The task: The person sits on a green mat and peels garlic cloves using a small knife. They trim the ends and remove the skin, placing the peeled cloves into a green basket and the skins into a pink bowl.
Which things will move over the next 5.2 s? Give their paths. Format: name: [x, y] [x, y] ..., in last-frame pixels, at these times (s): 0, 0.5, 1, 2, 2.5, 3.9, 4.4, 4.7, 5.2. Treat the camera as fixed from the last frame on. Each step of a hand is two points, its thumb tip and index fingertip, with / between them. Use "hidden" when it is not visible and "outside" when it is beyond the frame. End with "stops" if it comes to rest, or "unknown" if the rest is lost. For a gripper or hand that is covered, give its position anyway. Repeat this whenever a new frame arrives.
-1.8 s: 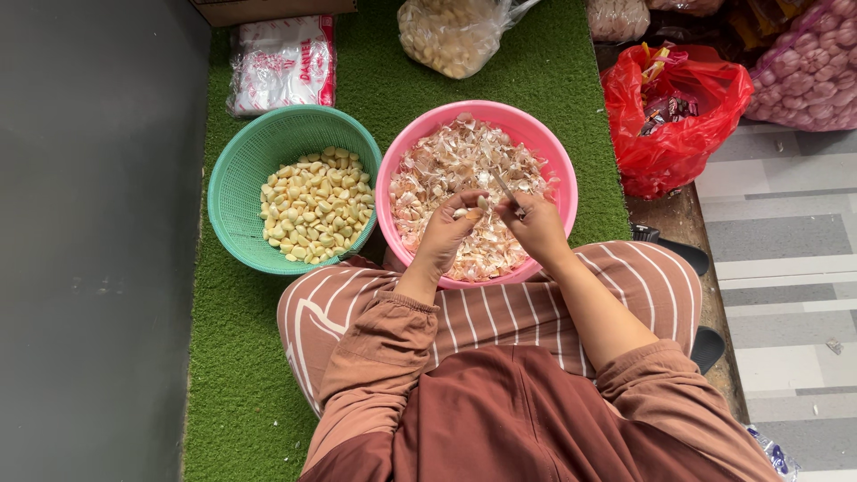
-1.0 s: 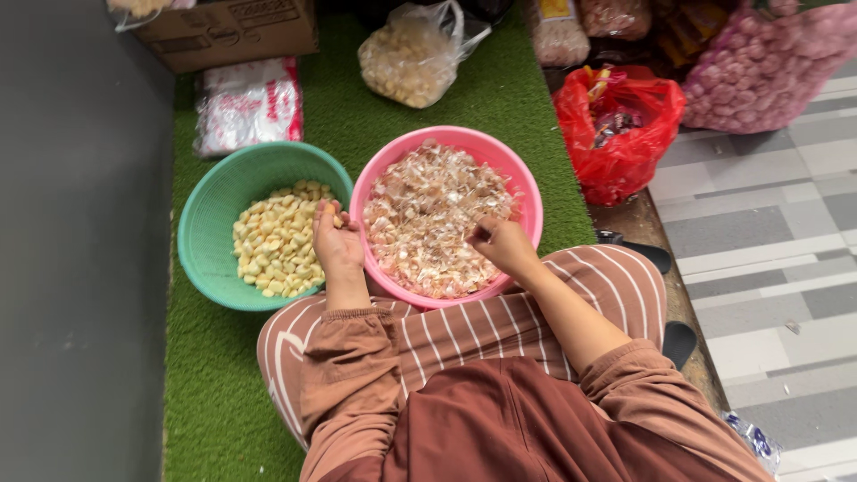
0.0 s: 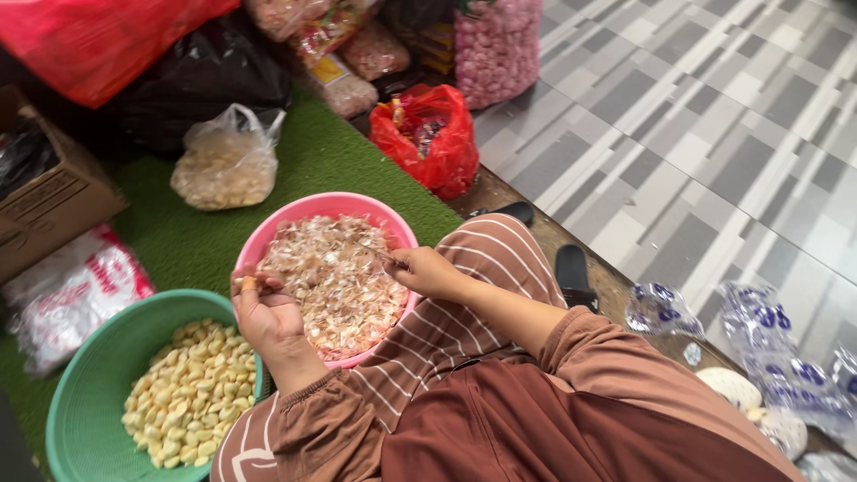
small knife: [388, 257] [387, 247] [318, 256] [291, 282] [301, 234] [296, 233] [309, 276] [288, 297] [290, 274]
garlic clove: [246, 281] [242, 272] [240, 281] [268, 290] [287, 294] [278, 298] [261, 294] [268, 292] [279, 289]
left hand: [245, 275]/[238, 271] [243, 276]/[240, 265] [241, 291]/[233, 279] [273, 299]/[267, 286] [282, 304]/[273, 290] [275, 304]/[264, 282] [264, 301]/[254, 284] [274, 299]/[261, 286] [282, 294]/[275, 279]
right hand: [389, 271]/[389, 265] [387, 277]/[397, 270] [321, 279]/[312, 276] [311, 292]/[297, 280] [317, 254]/[308, 245] [311, 251]/[305, 247] [304, 286]/[296, 263] [317, 302]/[280, 276] [313, 275]/[292, 267]

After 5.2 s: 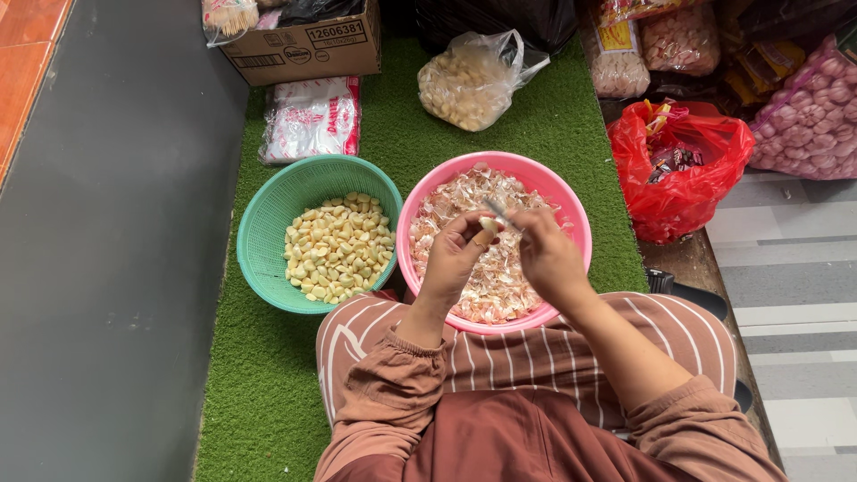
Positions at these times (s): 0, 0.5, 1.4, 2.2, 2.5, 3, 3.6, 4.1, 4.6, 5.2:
small knife: [506, 218] [514, 231] [514, 205] [493, 233] [493, 228] [526, 213] [488, 235] [488, 237] [497, 223] [539, 201]
left hand: [490, 230]/[492, 213] [478, 224]/[478, 210] [491, 234]/[494, 216] [479, 227]/[479, 212] [482, 229]/[479, 214] [489, 235]/[489, 214] [473, 228]/[472, 216] [473, 228]/[471, 214] [479, 226]/[478, 218] [487, 229]/[485, 214]
right hand: [522, 233]/[514, 214] [502, 245]/[516, 226] [529, 226]/[524, 206] [509, 252]/[500, 214] [510, 248]/[500, 223] [530, 229]/[524, 205] [508, 255]/[500, 212] [505, 254]/[494, 221] [513, 240]/[502, 220] [547, 222]/[546, 198]

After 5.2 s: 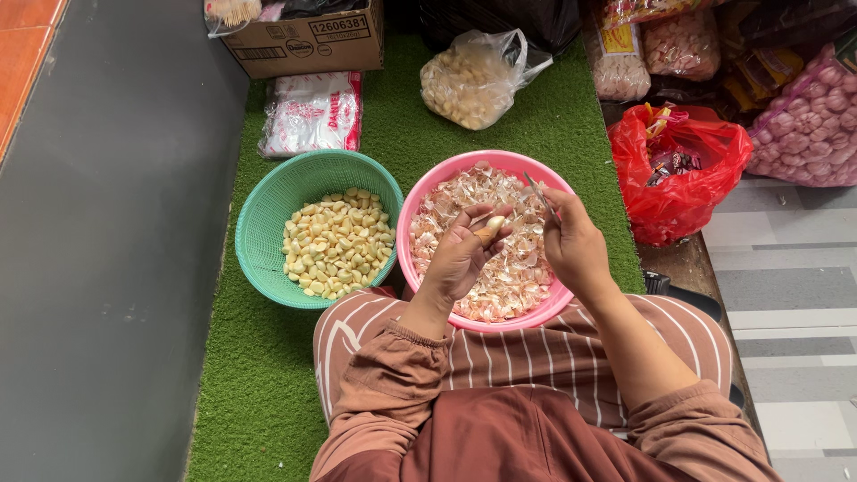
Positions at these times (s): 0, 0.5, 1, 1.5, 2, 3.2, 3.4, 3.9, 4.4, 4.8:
small knife: [542, 198] [529, 243] [505, 243] [513, 235] [503, 237] [504, 244] [504, 242] [524, 233] [513, 240] [507, 241]
left hand: [489, 225]/[488, 210] [494, 227]/[492, 216] [493, 232]/[488, 219] [498, 237]/[485, 216] [498, 239]/[481, 215] [493, 237]/[478, 213] [494, 238]/[478, 214] [497, 241]/[479, 213] [493, 238]/[477, 211] [484, 232]/[474, 205]
right hand: [550, 219]/[549, 195] [525, 254]/[520, 222] [516, 261]/[514, 223] [520, 255]/[521, 214] [514, 256]/[509, 231] [511, 259]/[508, 226] [512, 260]/[508, 226] [523, 244]/[522, 220] [516, 253]/[510, 230] [518, 257]/[511, 226]

